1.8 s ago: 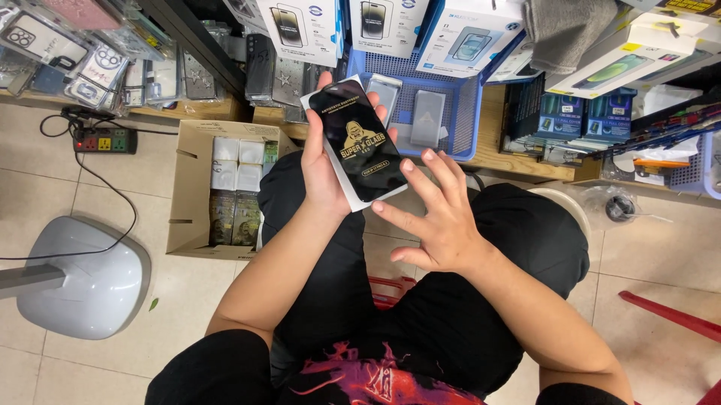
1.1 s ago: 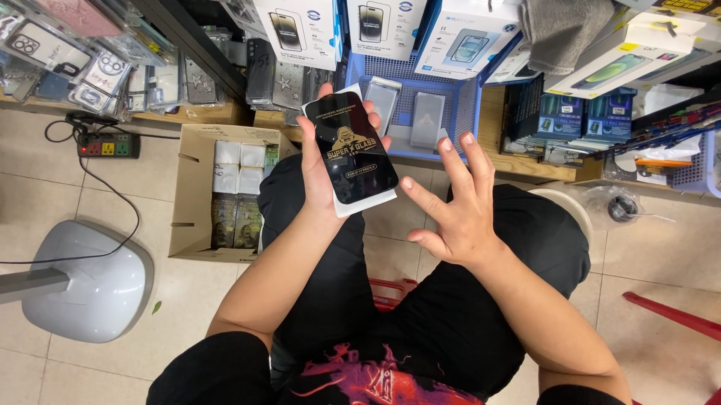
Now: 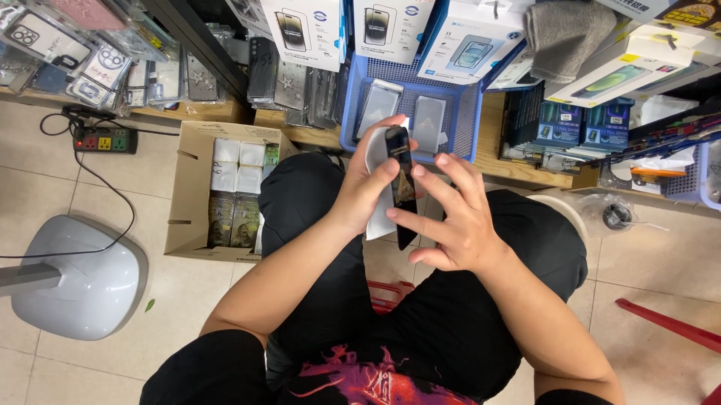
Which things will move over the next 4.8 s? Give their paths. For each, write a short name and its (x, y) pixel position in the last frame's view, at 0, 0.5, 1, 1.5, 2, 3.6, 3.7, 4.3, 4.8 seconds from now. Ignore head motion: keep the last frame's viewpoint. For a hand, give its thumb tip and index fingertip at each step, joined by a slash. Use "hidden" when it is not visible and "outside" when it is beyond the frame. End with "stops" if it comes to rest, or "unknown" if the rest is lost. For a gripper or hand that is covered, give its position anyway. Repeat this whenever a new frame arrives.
black glass screen protector with gold logo: (402, 187) (426, 217) (442, 191) (488, 181) (483, 178) (486, 175) (486, 176) (495, 172) (529, 156)
white translucent protector sleeve: (379, 186) (412, 195) (409, 166) hidden hidden hidden hidden (398, 198) (425, 154)
left hand: (394, 159)/(398, 116) (441, 225)/(445, 155) (414, 186)/(399, 122) unknown
right hand: (409, 265)/(390, 217) (455, 231)/(437, 166) (483, 175)/(457, 126) (550, 151)/(490, 114) (547, 146)/(487, 111) (550, 134)/(453, 134) (546, 139)/(477, 113) (559, 146)/(501, 108) (602, 162)/(596, 107)

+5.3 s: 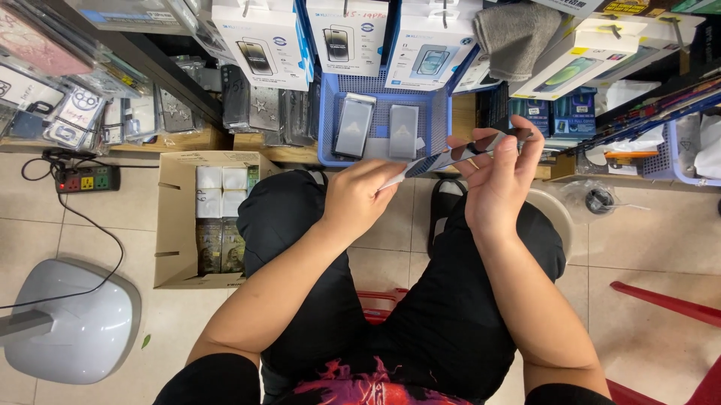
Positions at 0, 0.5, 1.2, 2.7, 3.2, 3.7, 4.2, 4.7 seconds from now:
black glass screen protector with gold logo: (462, 154) (400, 161) hidden hidden hidden hidden hidden hidden
white translucent protector sleeve: (397, 178) (377, 198) (355, 198) (347, 300) (371, 115) (346, 101) (348, 101) (343, 92)
left hand: (398, 170)/(409, 169) (402, 172)/(400, 181) (399, 166)/(395, 179) (388, 168)/(377, 185) (371, 197)/(383, 181) (374, 230)/(368, 229) (379, 232)/(380, 226) (373, 228)/(379, 220)
right hand: (514, 140)/(518, 122) (409, 178)/(411, 149) (402, 188)/(417, 150) (417, 159)/(410, 157) (397, 131)/(398, 133) (362, 130)/(366, 132) (363, 132)/(370, 131) (392, 135)/(421, 127)

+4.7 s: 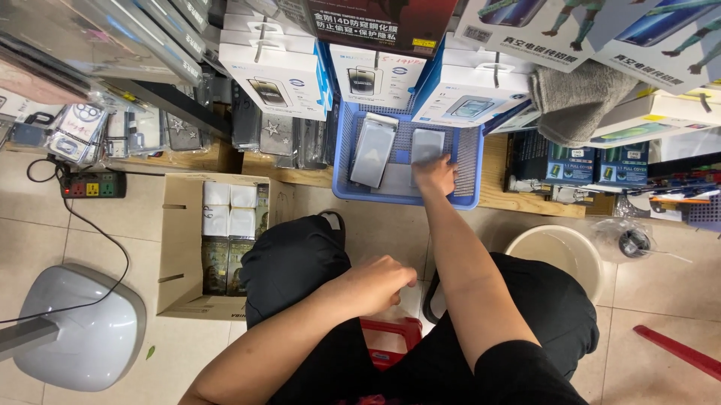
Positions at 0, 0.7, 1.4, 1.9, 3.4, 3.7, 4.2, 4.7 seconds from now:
white translucent protector sleeve: (427, 151) (428, 152) (426, 153) (427, 154) (459, 175) (430, 194) (423, 223) (430, 227)
left hand: (392, 296)/(401, 288) (385, 247)/(376, 233) (359, 255)/(351, 236) (354, 248)/(344, 233) (403, 169)/(409, 150) (391, 141)/(424, 141) (385, 158)/(466, 193) (406, 171)/(460, 209)
right hand: (415, 165)/(448, 157) (424, 166)/(448, 159) (423, 167)/(441, 169) (444, 170)/(446, 171) (476, 188)/(495, 161) (449, 199)/(463, 176) (399, 244)/(399, 267) (417, 237)/(406, 236)

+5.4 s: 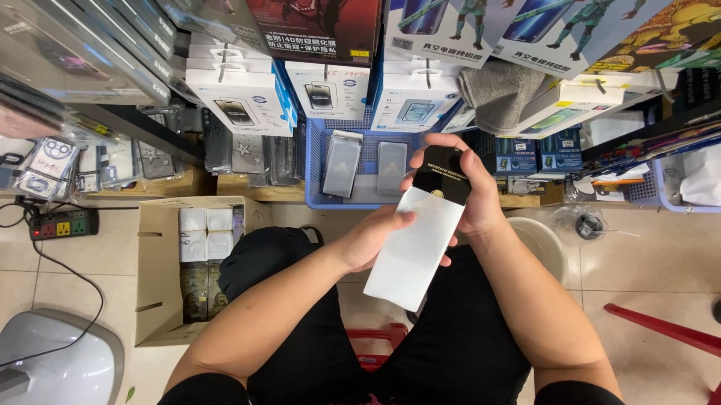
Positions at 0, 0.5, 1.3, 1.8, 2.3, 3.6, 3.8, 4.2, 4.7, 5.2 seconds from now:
black glass screen protector with gold logo: (439, 180) (477, 156) (459, 172) (496, 151) (406, 206) (369, 196) (350, 181) (337, 177) (373, 204) (339, 180)
white translucent protector sleeve: (413, 249) (444, 224) (421, 242) (414, 235) (392, 268) (343, 143) (314, 137) (299, 132) (351, 150) (300, 133)
left hand: (432, 214)/(446, 225) (389, 228)/(408, 202) (415, 233)/(451, 229) (408, 219)/(440, 224) (385, 191)/(433, 196) (341, 160)/(384, 155) (319, 160)/(363, 150) (302, 143)/(361, 137) (349, 174)/(391, 168) (303, 144)/(365, 136)
right hand: (470, 155)/(426, 141) (526, 125)/(474, 111) (516, 127)/(463, 115) (575, 114)/(522, 88) (448, 149)/(408, 142) (386, 218)/(364, 170) (369, 246)/(344, 199) (368, 279)/(337, 239) (388, 215)/(376, 155) (345, 299)/(314, 255)

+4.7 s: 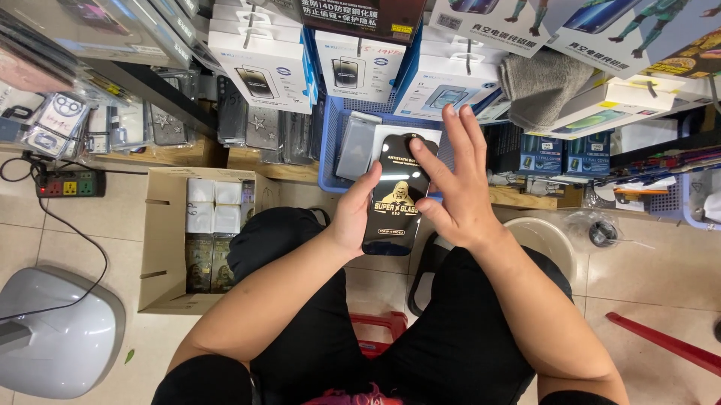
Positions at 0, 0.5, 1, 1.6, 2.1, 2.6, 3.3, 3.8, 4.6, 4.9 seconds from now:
black glass screen protector with gold logo: (399, 195) (365, 167) (399, 203) (373, 171) (372, 172) (403, 210) (377, 180) (405, 208) (400, 193) (391, 187)
white translucent protector sleeve: (381, 136) (329, 113) (389, 138) (341, 118) (341, 118) (397, 148) (351, 123) (409, 152) (369, 136) (360, 133)
left hand: (377, 162)/(421, 158) (332, 124)/(397, 122) (376, 158)/(426, 172) (338, 130)/(404, 137) (336, 133)/(402, 139) (387, 171)/(429, 173) (340, 136)/(406, 142) (390, 170)/(432, 157) (372, 154)/(422, 162) (370, 144)/(415, 146)
right hand: (417, 209)/(410, 143) (363, 292)/(333, 243) (427, 203)/(424, 132) (362, 283)/(337, 228) (367, 280)/(339, 234) (413, 231)/(390, 167) (374, 267)/(346, 212) (411, 223)/(402, 156) (424, 207)/(434, 132) (425, 220)/(421, 140)

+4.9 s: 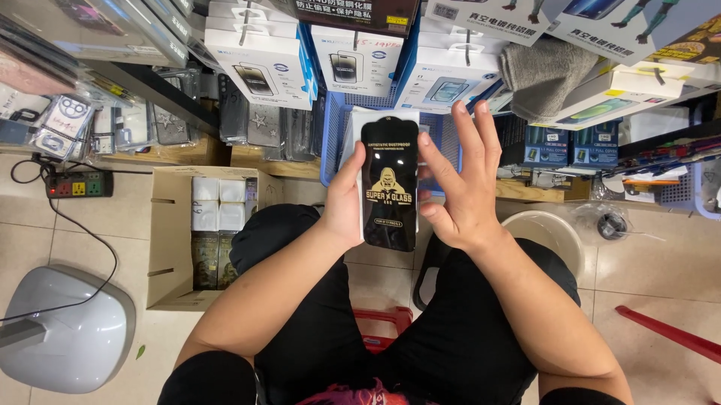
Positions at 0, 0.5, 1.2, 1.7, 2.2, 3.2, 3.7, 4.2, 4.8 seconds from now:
black glass screen protector with gold logo: (389, 183) (347, 148) (354, 149) (339, 152) (351, 153) (417, 199) (417, 184) (453, 174) (461, 173)
white translucent protector sleeve: (357, 129) (324, 161) (334, 177) (313, 90) (334, 187) (399, 178) (400, 162) (374, 154) (374, 165)
left hand: (366, 140)/(413, 142) (308, 109)/(369, 106) (305, 116)/(358, 102) (282, 115)/(346, 95) (290, 116)/(361, 104) (432, 228)/(429, 137) (439, 208)/(407, 118) (387, 162)/(393, 125) (379, 173)/(409, 146)
right hand: (422, 216)/(418, 136) (405, 265)/(381, 192) (382, 280)/(356, 221) (409, 261)/(391, 197) (400, 274)/(382, 210) (439, 245)/(414, 182) (422, 188)/(430, 124) (504, 146)/(430, 133) (521, 139)/(428, 145)

